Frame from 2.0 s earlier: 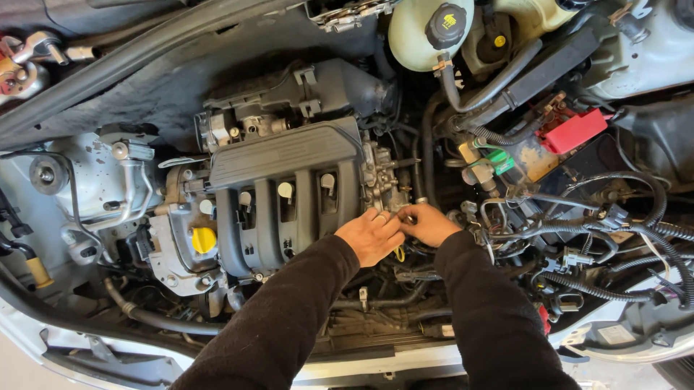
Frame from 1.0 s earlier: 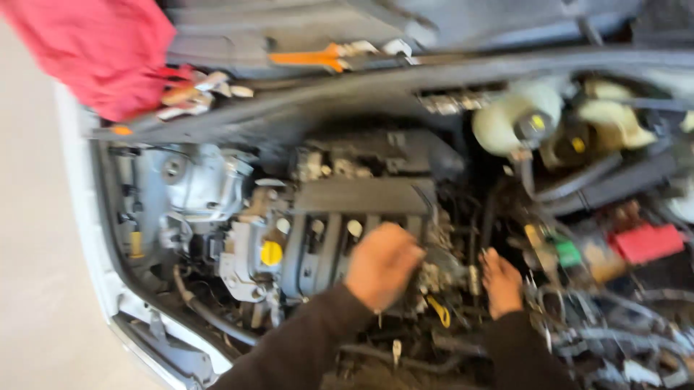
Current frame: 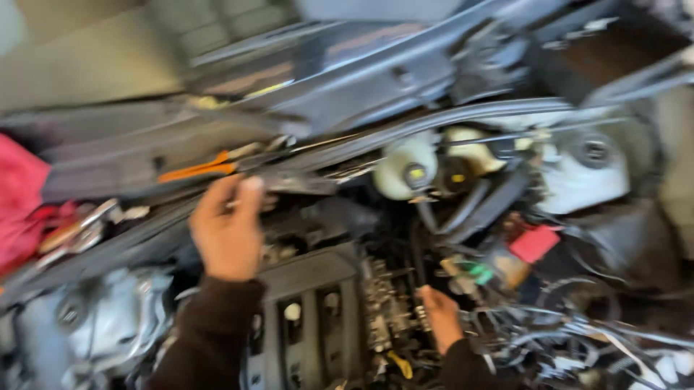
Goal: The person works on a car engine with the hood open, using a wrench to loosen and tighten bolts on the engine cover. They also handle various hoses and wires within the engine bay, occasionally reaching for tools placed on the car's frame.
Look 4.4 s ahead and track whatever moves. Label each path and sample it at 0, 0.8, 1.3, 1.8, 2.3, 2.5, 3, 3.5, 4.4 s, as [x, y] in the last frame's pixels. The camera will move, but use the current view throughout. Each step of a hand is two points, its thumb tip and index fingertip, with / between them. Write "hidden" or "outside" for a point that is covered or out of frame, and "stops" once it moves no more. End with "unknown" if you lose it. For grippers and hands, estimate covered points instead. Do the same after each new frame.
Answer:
black metal bracket: [291, 183] [406, 99] [406, 99] [406, 99] hidden hidden hidden hidden hidden
wiring harness with red injector rail: outside outside outside outside outside outside outside outside [526, 389]
left hand: [251, 183]/[250, 179] [395, 168]/[388, 162] [398, 289]/[415, 288] [436, 188]/[434, 216] unknown
right hand: [426, 290]/[420, 293] [427, 291]/[421, 295] [415, 300]/[414, 298] [421, 300]/[420, 295] [393, 327]/[398, 329] [397, 338]/[395, 335] [398, 334]/[397, 317] [396, 387]/[397, 367] outside

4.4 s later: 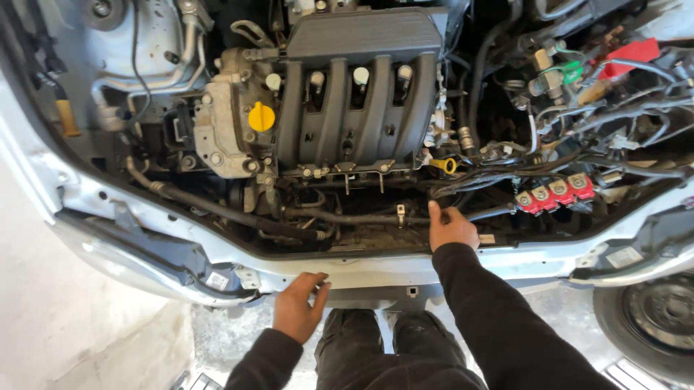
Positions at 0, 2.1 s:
wiring harness with red injector rail: [554, 194] [540, 193]
left hand: [327, 287]/[325, 277] [328, 224]/[334, 210]
right hand: [431, 204]/[440, 217] [372, 225]/[374, 218]

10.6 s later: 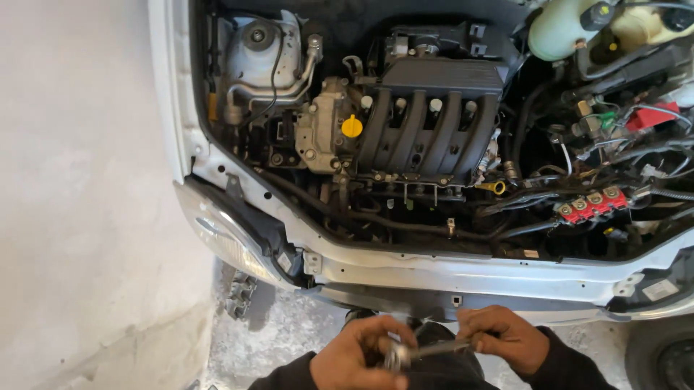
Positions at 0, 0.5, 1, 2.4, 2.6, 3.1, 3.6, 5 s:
chrome ratchet wrench with extension: [414, 352] [411, 295] [387, 264] [364, 84] [357, 82] [347, 88] [346, 87] [397, 64]
left hand: [400, 378]/[416, 349] [422, 300]/[432, 272] [371, 247]/[390, 236] [369, 90]/[358, 75] [367, 82]/[353, 73] [353, 92]/[335, 96] [355, 91]/[347, 93] [408, 66]/[389, 69]
right hand: [474, 344]/[463, 348] [451, 301]/[434, 306] [437, 272]/[424, 292] [370, 129]/[382, 114] [356, 102]/[360, 95] [354, 101]/[358, 94] [353, 101]/[356, 93] [398, 84]/[397, 80]

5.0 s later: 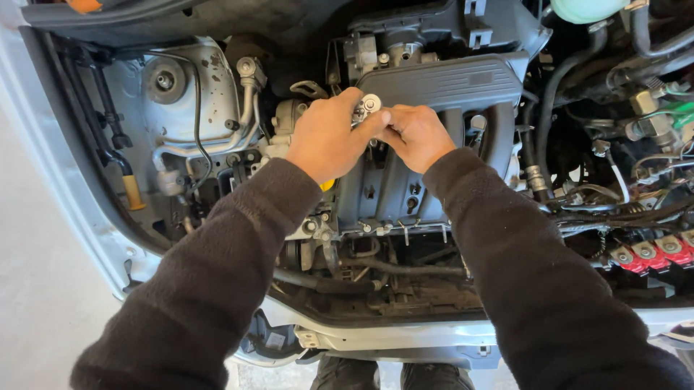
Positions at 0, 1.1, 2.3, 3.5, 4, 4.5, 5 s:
chrome ratchet wrench with extension: [369, 105] [375, 125] [420, 85] [432, 118] [433, 123] [439, 114] [428, 113]
left hand: [384, 114]/[358, 115] [375, 147]/[387, 112] [440, 92]/[421, 82] [436, 136]/[435, 103] [438, 123]/[428, 112] [436, 130]/[435, 110] [446, 128]/[426, 107]
right hand: [376, 130]/[373, 123] [377, 144]/[379, 136] [426, 107]/[427, 97] [435, 135]/[439, 123] [432, 134]/[432, 126] [426, 131]/[426, 118] [429, 131]/[428, 114]

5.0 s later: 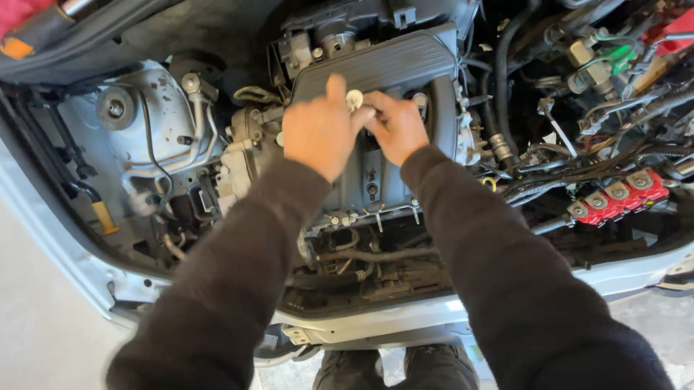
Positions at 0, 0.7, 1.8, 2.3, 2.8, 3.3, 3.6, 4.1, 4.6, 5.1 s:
chrome ratchet wrench with extension: [354, 101] [348, 103] hidden [352, 104] [353, 105] [359, 105] [363, 105] [354, 106] [346, 107] [372, 97]
left hand: [367, 113]/[342, 96] [327, 74]/[320, 69] [410, 96]/[406, 42] [368, 99]/[350, 47] [388, 137]/[371, 83] [429, 118]/[425, 56] [407, 134]/[398, 69] [404, 89]/[409, 38] [383, 111]/[362, 56] [396, 90]/[394, 30]
right hand: [363, 118]/[360, 101] [354, 119]/[361, 107] [355, 121]/[358, 110] [352, 121]/[357, 107] [354, 122]/[358, 111] [356, 125]/[361, 106] [359, 118]/[366, 103] [351, 127]/[359, 115] [348, 126]/[352, 105] [358, 125]/[363, 113]

